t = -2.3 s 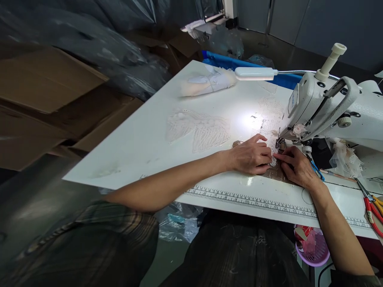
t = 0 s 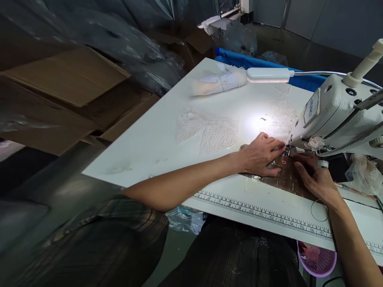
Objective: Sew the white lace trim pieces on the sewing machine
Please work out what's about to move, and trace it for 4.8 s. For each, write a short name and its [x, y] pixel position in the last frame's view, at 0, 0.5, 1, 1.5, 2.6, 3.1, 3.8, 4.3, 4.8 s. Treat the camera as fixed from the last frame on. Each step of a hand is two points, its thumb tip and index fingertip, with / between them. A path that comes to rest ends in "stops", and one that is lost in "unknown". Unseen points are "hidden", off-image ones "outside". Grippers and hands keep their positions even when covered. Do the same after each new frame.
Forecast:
white lace trim piece: [278, 134] [276, 131] [272, 126] [276, 119] [274, 124] stops
white lace trim piece: hidden hidden hidden hidden [197, 130] [239, 149] [288, 223] [287, 174] [268, 171]
left hand: [281, 169]/[285, 150] [281, 167]/[288, 138] [283, 166]/[290, 136] [286, 126]/[283, 120] [229, 130]/[219, 133] [251, 150]/[245, 155] [276, 237]/[289, 237] [270, 171]/[273, 168] [269, 172]/[270, 149]

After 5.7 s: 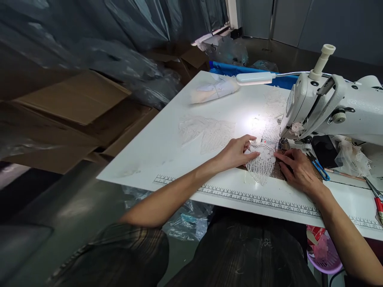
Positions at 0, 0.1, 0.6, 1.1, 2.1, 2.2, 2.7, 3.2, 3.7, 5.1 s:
white lace trim piece: [262, 159] [262, 160] [262, 160] [261, 160] [262, 160] [263, 159] [267, 163] [268, 161] [269, 156] [271, 156]
left hand: [259, 153]/[257, 140] [259, 154]/[257, 140] [259, 155]/[257, 140] [260, 155]/[257, 140] [258, 158]/[256, 136] [258, 152]/[256, 137] [271, 158]/[271, 156] [270, 161]/[271, 155] [273, 155]/[277, 149] [273, 158]/[274, 157]
right hand: [280, 162]/[273, 154] [280, 162]/[273, 154] [280, 169]/[269, 165] [280, 170]/[268, 167] [280, 170]/[269, 166] [279, 170]/[269, 166] [279, 171]/[269, 167] [280, 170]/[268, 165] [282, 166]/[270, 159] [281, 165]/[272, 160]

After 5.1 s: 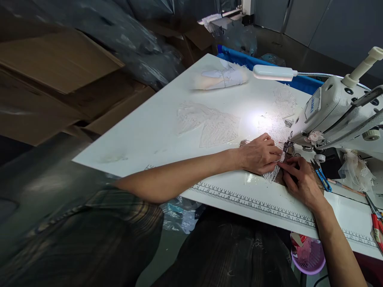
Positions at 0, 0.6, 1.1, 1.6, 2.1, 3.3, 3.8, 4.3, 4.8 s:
white lace trim piece: [275, 159] [275, 157] [277, 153] [275, 151] [279, 150] [277, 152] [278, 150] [278, 150] [277, 146]
left hand: [277, 162]/[277, 161] [277, 161]/[279, 155] [281, 156]/[282, 149] [276, 140]/[282, 133] [278, 161]/[274, 161] [278, 163]/[275, 163] [278, 162]/[271, 164] [277, 162]/[269, 165] [273, 169]/[272, 167]
right hand: [285, 171]/[275, 164] [284, 167]/[279, 158] [288, 165]/[285, 152] [295, 165]/[292, 153] [291, 168]/[286, 161] [285, 175]/[273, 171] [295, 160]/[285, 155] [290, 165]/[280, 157] [288, 166]/[278, 158]

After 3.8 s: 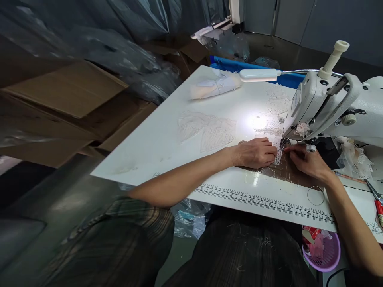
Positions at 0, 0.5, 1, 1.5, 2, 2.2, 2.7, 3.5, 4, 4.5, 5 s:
white lace trim piece: [275, 147] [275, 147] [273, 143] [274, 137] [271, 133] [271, 130] [269, 125] [268, 125] [268, 124] [265, 123] [265, 120]
left hand: [275, 158]/[269, 161] [274, 158]/[268, 162] [271, 165]/[270, 164] [272, 162]/[272, 159] [274, 162]/[276, 153] [274, 161]/[278, 150] [276, 157]/[278, 149] [276, 157]/[278, 150] [275, 157]/[281, 147] [276, 151]/[278, 137] [278, 110]/[274, 115]
right hand: [292, 154]/[282, 151] [288, 159]/[277, 153] [286, 161]/[276, 155] [287, 158]/[278, 149] [286, 159]/[277, 150] [288, 157]/[280, 150] [301, 142]/[290, 155] [299, 142]/[292, 157] [291, 150]/[291, 155] stops

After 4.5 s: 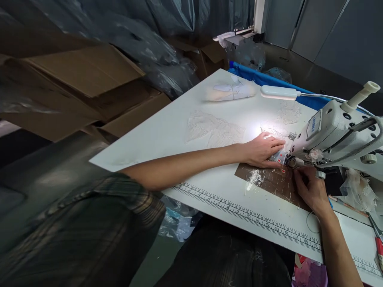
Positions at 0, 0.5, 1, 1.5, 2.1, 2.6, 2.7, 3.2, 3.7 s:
white lace trim piece: [275, 137] [274, 133] [271, 137] [267, 149] [266, 149] [265, 148] [265, 149] [270, 141] [267, 135]
left hand: [281, 167]/[285, 153] [288, 125]/[284, 129] [282, 145]/[280, 141] [268, 143]/[278, 139] [268, 142]/[275, 141] [266, 141]/[273, 139] [266, 139]/[273, 135] [265, 137]/[273, 134] [236, 127]/[231, 130]
right hand: [295, 170]/[294, 172] [295, 169]/[293, 171] [294, 170]/[294, 172] [281, 168]/[278, 160] [273, 149]/[275, 159] [275, 152]/[275, 160] [275, 152]/[273, 160] [272, 157]/[274, 146] [266, 161]/[259, 159]

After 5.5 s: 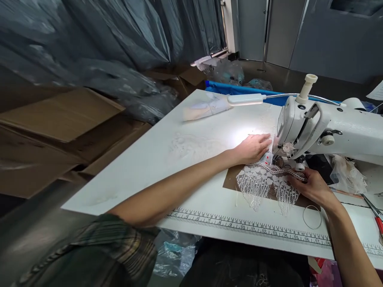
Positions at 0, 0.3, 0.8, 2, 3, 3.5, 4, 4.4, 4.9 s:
white lace trim piece: [268, 183] [273, 185] [257, 183] [256, 188] [257, 180] [257, 180] [257, 180] [255, 179] [257, 177]
left hand: [267, 149]/[266, 152] [262, 187]/[266, 179] [261, 177]/[261, 160] [257, 181]/[257, 160] [258, 175]/[256, 157] [255, 177]/[258, 158] [254, 175]/[255, 157] stops
right hand: [287, 178]/[288, 178] [287, 176]/[291, 178] [269, 170]/[270, 171] [271, 183]/[260, 176] [278, 180]/[267, 166] [275, 181]/[265, 168] [275, 176]/[264, 165] [275, 180]/[263, 171] [276, 179]/[264, 169]

